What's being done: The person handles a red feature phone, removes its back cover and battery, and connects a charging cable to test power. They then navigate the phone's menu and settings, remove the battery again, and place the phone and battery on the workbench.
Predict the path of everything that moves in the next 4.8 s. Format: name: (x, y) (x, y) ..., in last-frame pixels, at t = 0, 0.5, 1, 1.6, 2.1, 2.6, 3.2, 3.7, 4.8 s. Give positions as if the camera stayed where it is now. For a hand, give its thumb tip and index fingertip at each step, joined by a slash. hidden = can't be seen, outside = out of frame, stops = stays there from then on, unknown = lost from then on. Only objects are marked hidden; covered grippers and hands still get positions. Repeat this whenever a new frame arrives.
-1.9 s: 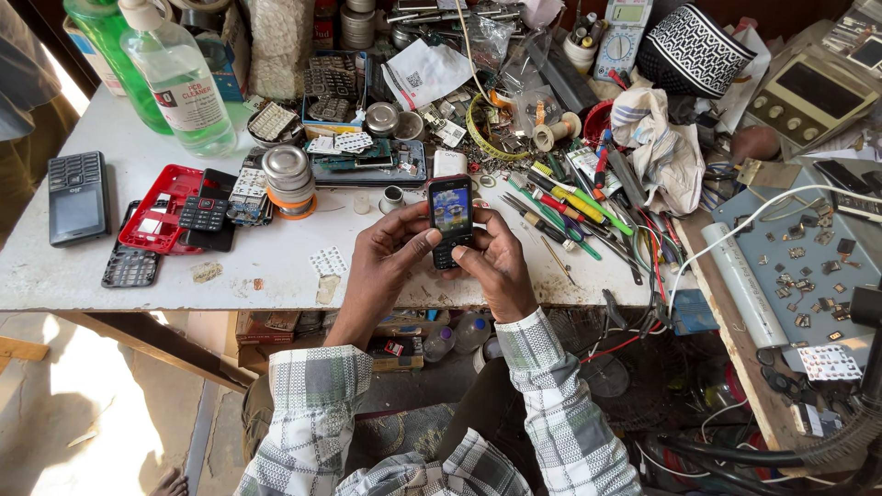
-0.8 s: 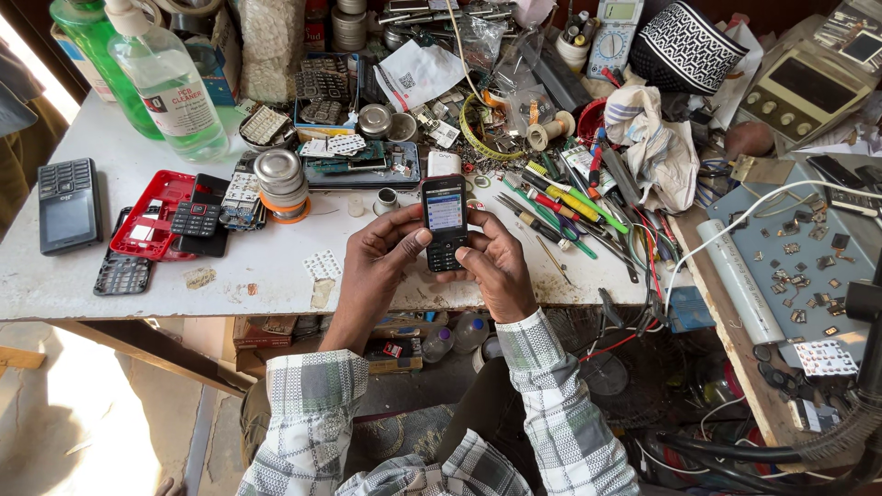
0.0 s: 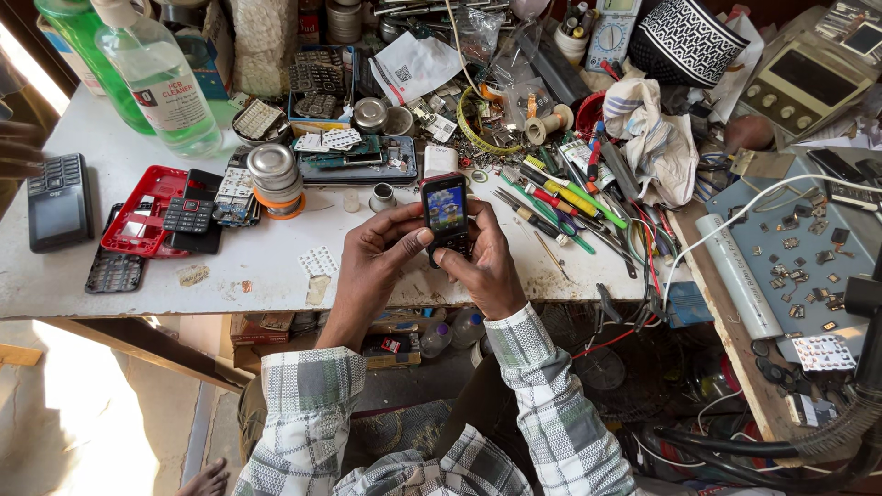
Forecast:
right hand: (438, 251)/(450, 206) (457, 245)/(455, 200) (456, 247)/(454, 202) (451, 246)/(454, 202) (450, 249)/(458, 202) (444, 246)/(457, 200) (447, 243)/(457, 201) stops

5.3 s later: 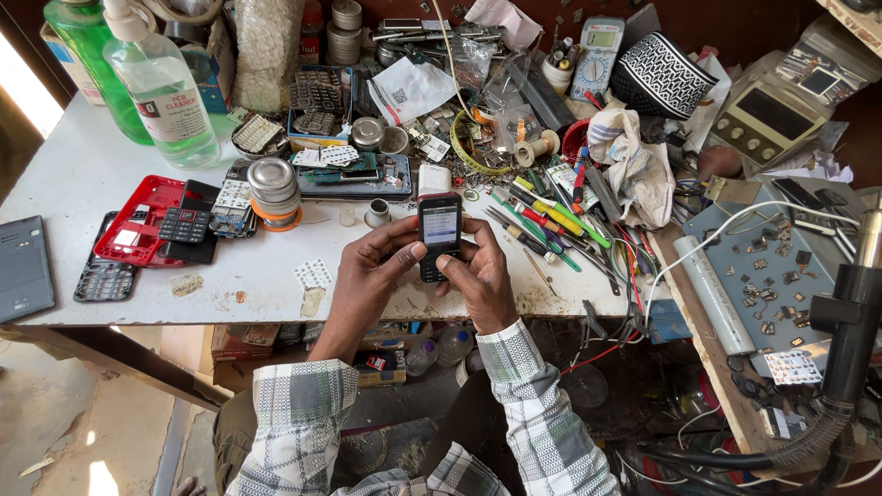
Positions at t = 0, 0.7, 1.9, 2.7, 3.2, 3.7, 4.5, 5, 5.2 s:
right hand: (442, 258)/(450, 222) (441, 262)/(450, 220) (439, 276)/(451, 214) (437, 269)/(450, 214) (439, 268)/(452, 215) (445, 266)/(451, 216) stops

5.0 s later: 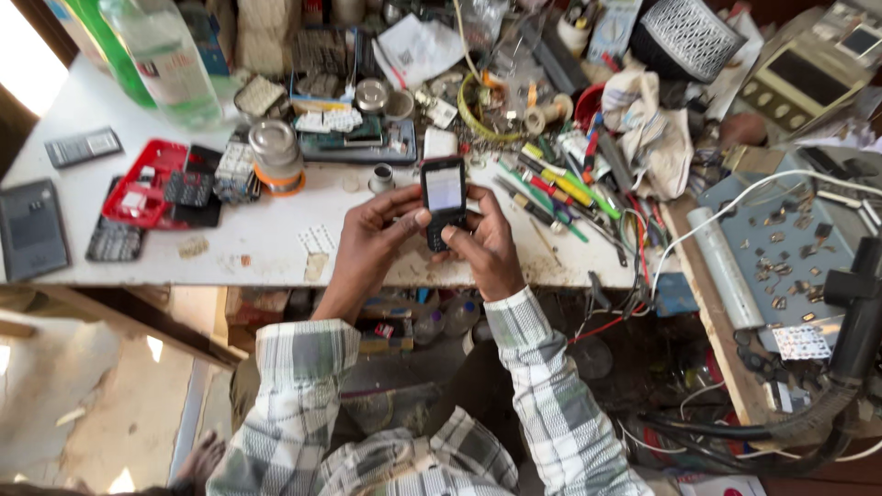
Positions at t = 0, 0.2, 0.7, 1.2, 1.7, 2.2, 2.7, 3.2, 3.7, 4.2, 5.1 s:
red and black feature phone: (444, 203) (444, 204) (444, 202) (445, 204) (441, 201) (438, 200) (438, 199) (437, 195) (447, 189) (475, 192) (450, 198)
left hand: (423, 215)/(424, 187) (422, 217)/(423, 188) (422, 216)/(423, 187) (423, 218)/(427, 190) (419, 213)/(421, 185) (418, 211)/(418, 183) (418, 210)/(416, 175) (418, 203)/(412, 165) (424, 203)/(423, 168) (433, 211)/(430, 161) (424, 210)/(431, 185)
right hand: (447, 228)/(454, 188) (447, 230)/(454, 188) (442, 230)/(454, 184) (436, 229)/(450, 189) (445, 233)/(452, 183) (449, 230)/(453, 183) (445, 230)/(451, 183) (441, 237)/(451, 179) (442, 218)/(452, 176) (498, 191)/(451, 181) (429, 225)/(462, 175)

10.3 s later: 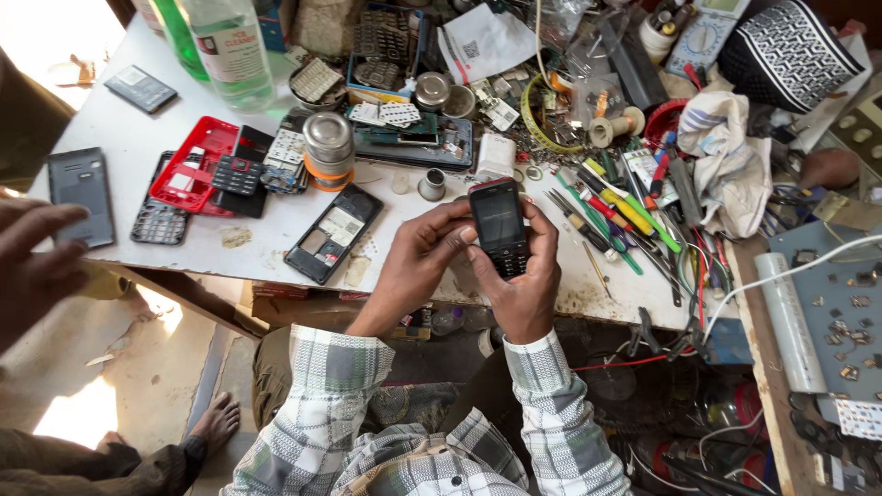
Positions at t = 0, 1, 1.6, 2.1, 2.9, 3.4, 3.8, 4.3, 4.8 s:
red and black feature phone: (500, 227) hidden (493, 231) (491, 226) (516, 234) (533, 238) (485, 221) (482, 222) (473, 212)
left hand: (471, 232)/(482, 204) (478, 231)/(487, 199) (459, 219)/(477, 201) (457, 218)/(474, 202) (466, 219)/(482, 198) (459, 218)/(478, 197) (465, 222)/(474, 202) (464, 220)/(469, 195) (461, 217)/(438, 155)
right hand: (471, 248)/(522, 203) (740, 461)/(716, 477) (464, 253)/(516, 204) (463, 246)/(514, 201) (687, 492)/(723, 396) (502, 276)/(557, 218) (473, 256)/(509, 200) (488, 257)/(505, 197) (480, 266)/(499, 198)

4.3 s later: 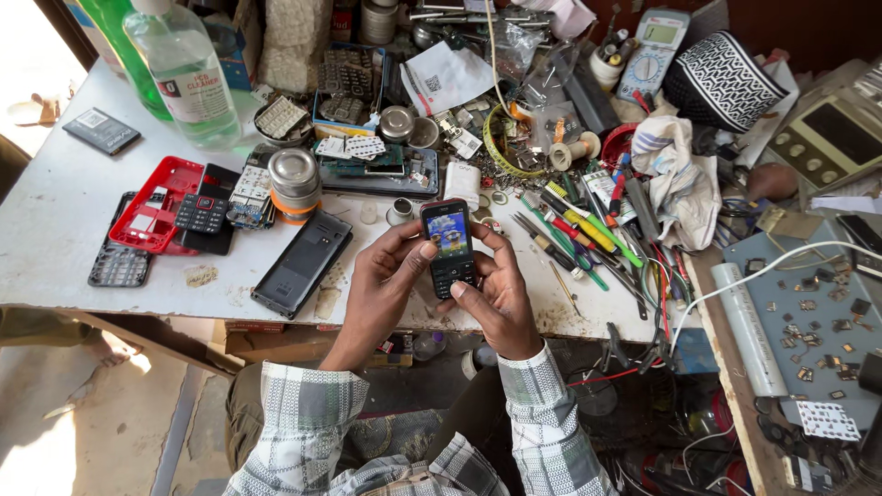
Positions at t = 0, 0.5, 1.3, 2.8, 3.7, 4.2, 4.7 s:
red and black feature phone: (449, 249) (439, 240) (422, 260) (417, 244) (435, 238) (194, 266) (177, 228)
black phone battery with white lettering: hidden hidden (416, 277) (499, 273) stops
left hand: (431, 249)/(435, 224) (427, 246)/(402, 186) (392, 236)/(442, 250) (387, 223)/(440, 227) (431, 262)/(436, 208) (206, 271)/(216, 231) (194, 244)/(145, 208)
right hand: (456, 284)/(471, 224) (450, 293)/(465, 225) (409, 310)/(432, 254) (504, 293)/(507, 278) (424, 299)/(447, 262) (424, 281)/(435, 254) (397, 281)/(406, 259)

